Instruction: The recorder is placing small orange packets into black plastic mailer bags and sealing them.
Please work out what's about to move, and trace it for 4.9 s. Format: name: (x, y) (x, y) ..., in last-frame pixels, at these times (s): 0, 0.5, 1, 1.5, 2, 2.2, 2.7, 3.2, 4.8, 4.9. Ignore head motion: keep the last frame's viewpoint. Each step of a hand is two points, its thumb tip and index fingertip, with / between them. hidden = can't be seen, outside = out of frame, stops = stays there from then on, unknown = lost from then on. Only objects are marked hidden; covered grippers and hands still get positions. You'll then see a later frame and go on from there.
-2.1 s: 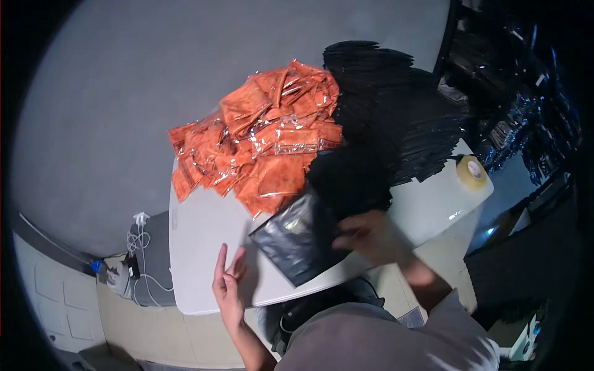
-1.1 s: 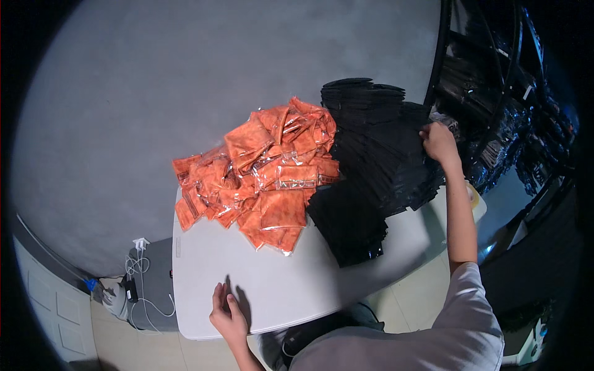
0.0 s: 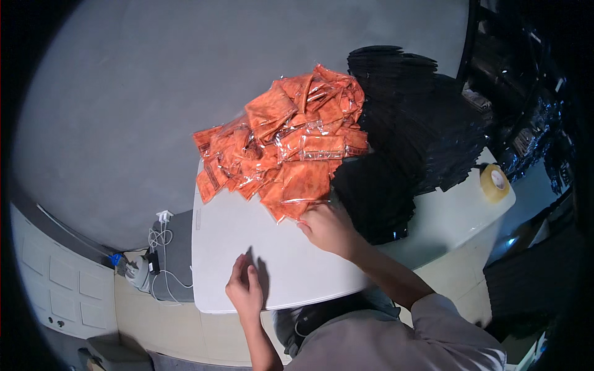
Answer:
black plastic mailer bag: (373, 195) (370, 198) (360, 202) (274, 232) (257, 261) (262, 259) (264, 253) (239, 266) (224, 265) (224, 265)
orange packet in clear wrap: (305, 185) (305, 185) (305, 185) (305, 185) (305, 185) (305, 185) (305, 185) (304, 184) (266, 254) (267, 253)
left hand: (249, 267)/(242, 257) (308, 208)/(306, 193) (291, 199)/(288, 187) (244, 223)/(248, 225) (197, 270)/(198, 257) (250, 254)/(245, 238) (271, 254)/(248, 236) (244, 263)/(215, 248) (296, 242)/(273, 226) (295, 245)/(271, 227)
right hand: (303, 225)/(307, 221) (349, 195)/(356, 195) (357, 175)/(360, 173) (291, 205)/(294, 210) (270, 289)/(268, 275) (253, 266)/(245, 244) (262, 268)/(254, 235) (304, 203)/(304, 192) unknown

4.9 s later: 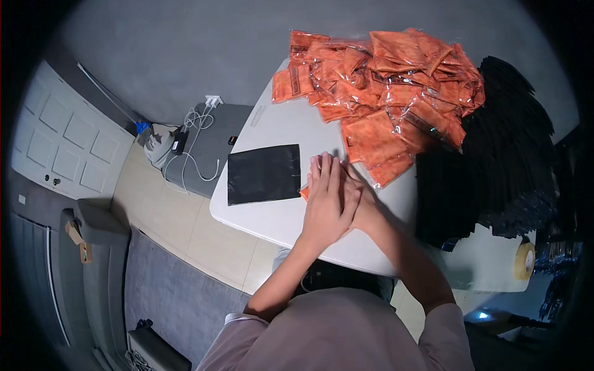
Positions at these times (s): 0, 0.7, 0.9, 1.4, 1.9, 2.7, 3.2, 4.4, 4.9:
black plastic mailer bag: (265, 174) (265, 174) (265, 174) (265, 174) (265, 174) (265, 174) (264, 172) (285, 169) (294, 170)
orange packet in clear wrap: (331, 188) (340, 216) (346, 213) (348, 225) (345, 233) (337, 220) (359, 184) (336, 198) (360, 197)
left hand: (357, 194)/(342, 162) (336, 270)/(340, 263) (326, 238)/(331, 229) (326, 270)/(330, 241) (321, 253)/(327, 239) (322, 225)/(318, 204) (302, 183)/(285, 169) (299, 183)/(295, 181) (334, 202)/(330, 198)
right hand: (321, 203)/(314, 169) (332, 214)/(346, 196) (327, 227)/(340, 193) (341, 279)/(347, 239) (345, 266)/(356, 232) (352, 240)/(353, 222) (362, 199)/(366, 187) (342, 213)/(343, 206) (340, 211)/(346, 205)

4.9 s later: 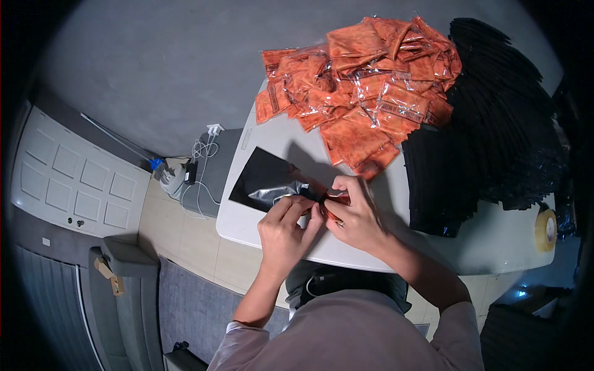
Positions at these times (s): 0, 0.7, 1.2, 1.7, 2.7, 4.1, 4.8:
black plastic mailer bag: (277, 184) (282, 213) (289, 202) (287, 195) (310, 212) (253, 175) (289, 204)
orange packet in clear wrap: (332, 198) (326, 208) (320, 187) (271, 162) (300, 173) hidden hidden
left hand: (315, 207)/(311, 203) (303, 239)/(299, 192) (306, 215)/(295, 200) (280, 196)/(269, 173) (271, 190)/(265, 189) (240, 202)/(233, 206) (282, 206)/(276, 178)
right hand: (327, 214)/(330, 207) (320, 212)/(321, 202) (316, 206)/(307, 179) (324, 182)/(324, 145) (334, 193)/(338, 186) (299, 164)/(298, 160) (282, 208)/(283, 180)

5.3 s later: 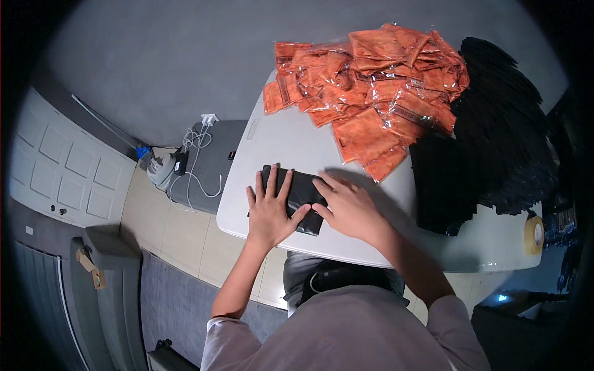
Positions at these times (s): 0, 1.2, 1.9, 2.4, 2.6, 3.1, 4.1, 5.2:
black plastic mailer bag: (291, 198) (321, 174) (307, 202) (317, 198) (315, 200) (307, 200) (315, 200) (291, 152)
left hand: (309, 207)/(289, 172) (289, 171)/(287, 169) (279, 183)/(274, 191) (273, 180)/(267, 186) (295, 181)/(293, 177) (330, 214)/(337, 183) (298, 172)/(294, 161) (266, 164)/(268, 162)
right hand: (313, 206)/(319, 183) (339, 171)/(339, 160) (303, 194)/(312, 171) (290, 211)/(303, 178) (295, 218)/(318, 182) (310, 237)/(335, 201) (314, 176)/(330, 149) (315, 157)/(313, 150)

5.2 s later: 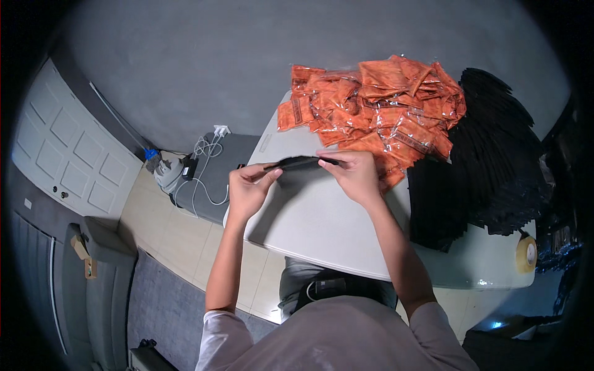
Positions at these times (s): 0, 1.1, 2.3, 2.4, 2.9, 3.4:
black plastic mailer bag: (299, 165) (317, 208) (310, 217) (312, 215) (314, 229) (313, 225)
left hand: (275, 174)/(277, 172) (319, 209)/(312, 179) (317, 233)/(325, 206) (320, 254)/(326, 225) (297, 263)/(310, 252) (308, 251)/(307, 237)
right hand: (320, 171)/(318, 165) (298, 214)/(305, 184) (339, 244)/(350, 208) (345, 254)/(356, 217) (342, 276)/(337, 249) (340, 247)/(338, 241)

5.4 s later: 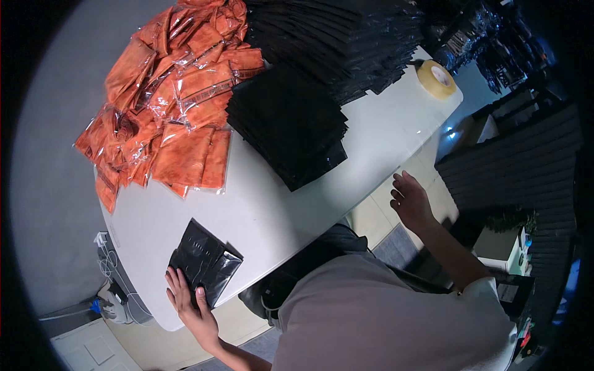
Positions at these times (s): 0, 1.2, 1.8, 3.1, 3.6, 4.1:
piece of clear tape: hidden (372, 177) (206, 280) (209, 267) (209, 258) (216, 261)
left hand: (197, 286)/(177, 269) (204, 284)/(181, 268) (207, 276)/(184, 262) (207, 275)/(185, 261) (210, 275)/(200, 263) (212, 282)/(212, 271)
right hand: (402, 175)/(396, 176) (370, 187)/(375, 183) (208, 277)/(207, 273) (209, 262)/(205, 253) (211, 259)/(207, 248) (208, 256)/(207, 246)

